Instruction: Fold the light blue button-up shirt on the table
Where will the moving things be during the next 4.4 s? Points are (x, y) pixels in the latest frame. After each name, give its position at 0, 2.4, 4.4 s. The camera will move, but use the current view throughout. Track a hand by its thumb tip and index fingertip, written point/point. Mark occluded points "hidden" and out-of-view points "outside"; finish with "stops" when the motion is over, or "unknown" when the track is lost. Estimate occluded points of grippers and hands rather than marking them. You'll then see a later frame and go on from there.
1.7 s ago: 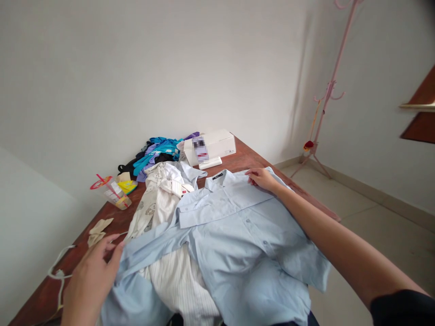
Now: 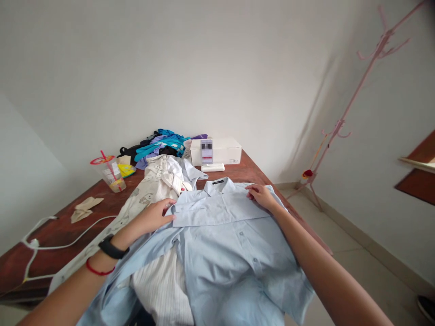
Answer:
left hand: (176, 215)/(176, 205) (104, 289)/(107, 263) (84, 187)/(120, 187)

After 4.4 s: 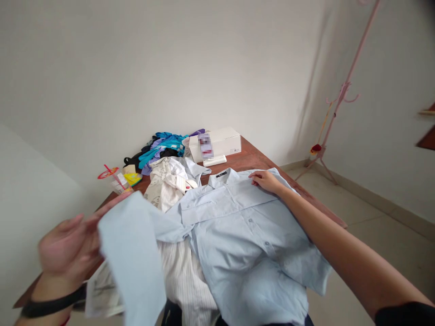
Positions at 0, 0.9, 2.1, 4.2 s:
light blue button-up shirt: (246, 235) (239, 228) (241, 225) (252, 224)
left hand: (90, 202)/(126, 196) (204, 169)/(214, 165) (236, 237)/(233, 216) unknown
right hand: (253, 178)/(249, 179) (236, 196)/(235, 199) (252, 149)/(246, 146) (270, 177)/(267, 175)

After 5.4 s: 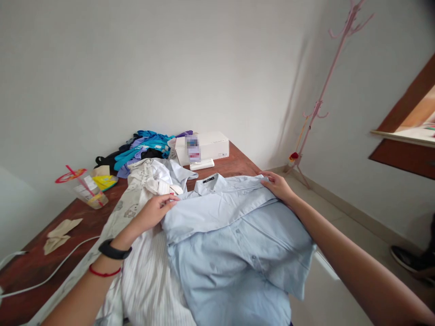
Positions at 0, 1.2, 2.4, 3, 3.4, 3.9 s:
light blue button-up shirt: (238, 243) (238, 244) (239, 245) (239, 230) (241, 224) (240, 232)
left hand: (177, 202)/(180, 202) (169, 248)/(180, 228) (156, 234)/(167, 225) (172, 210)/(175, 200) (177, 210)/(179, 196) (181, 272)/(193, 252)
right hand: (260, 181)/(259, 174) (259, 185)/(258, 179) (258, 186)/(261, 179) (260, 177)/(260, 173) (261, 178)/(263, 172) (277, 193)/(276, 184)

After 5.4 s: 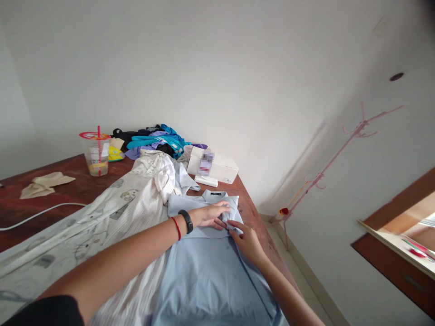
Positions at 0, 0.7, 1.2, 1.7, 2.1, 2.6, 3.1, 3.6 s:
right hand: (230, 230)/(226, 221) (255, 285)/(252, 257) outside/(235, 311) (246, 303)/(239, 298) (240, 279)/(240, 286) (236, 296)/(239, 296) (235, 300)/(244, 310) (236, 275)/(233, 272)

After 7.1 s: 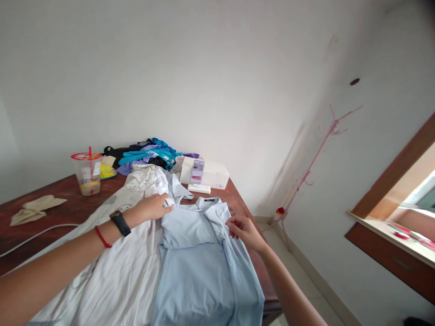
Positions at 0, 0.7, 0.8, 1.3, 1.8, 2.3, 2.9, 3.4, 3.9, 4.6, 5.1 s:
light blue button-up shirt: (207, 263) (207, 273) (209, 273) (211, 279) (211, 278) (212, 277) (210, 277) (210, 277) (210, 277) (211, 276) (220, 275)
left hand: (172, 207)/(169, 200) (173, 206)/(171, 207) (174, 207)/(174, 205) (175, 208)/(168, 213) (175, 209)/(168, 214) (175, 208)/(167, 212) (175, 208)/(173, 208) (175, 209)/(173, 209) (173, 210)/(170, 203) (183, 207)/(183, 196) (221, 208)/(224, 198)
right hand: (226, 223)/(227, 228) (232, 212)/(231, 215) (231, 212)/(231, 216) (230, 213)/(229, 217) (229, 214)/(228, 218) (229, 215)/(227, 218) (227, 216)/(226, 219) (227, 217)/(226, 220) (226, 217)/(225, 220) (222, 223)/(222, 222) (219, 229)/(215, 225)

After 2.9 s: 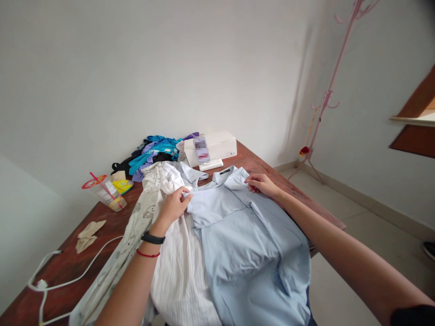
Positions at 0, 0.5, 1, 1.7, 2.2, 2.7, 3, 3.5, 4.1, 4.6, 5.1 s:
light blue button-up shirt: (248, 239) (248, 239) (248, 239) (248, 238) (257, 235) (261, 230) stops
left hand: (192, 195)/(190, 195) (192, 196)/(191, 195) (191, 197)/(186, 191) (197, 192)/(194, 181) (235, 177)/(235, 166) (244, 175)/(240, 166) (244, 182)/(243, 167) (254, 272)/(255, 274) (250, 267)/(253, 270) (250, 263)/(253, 264) (259, 272)/(250, 277)
right hand: (246, 181)/(246, 184) (245, 183)/(245, 185) (245, 183)/(245, 186) (243, 190)/(242, 188) (242, 196)/(237, 194) (242, 187)/(240, 190) (241, 190)/(243, 191) (243, 187)/(249, 188) stops

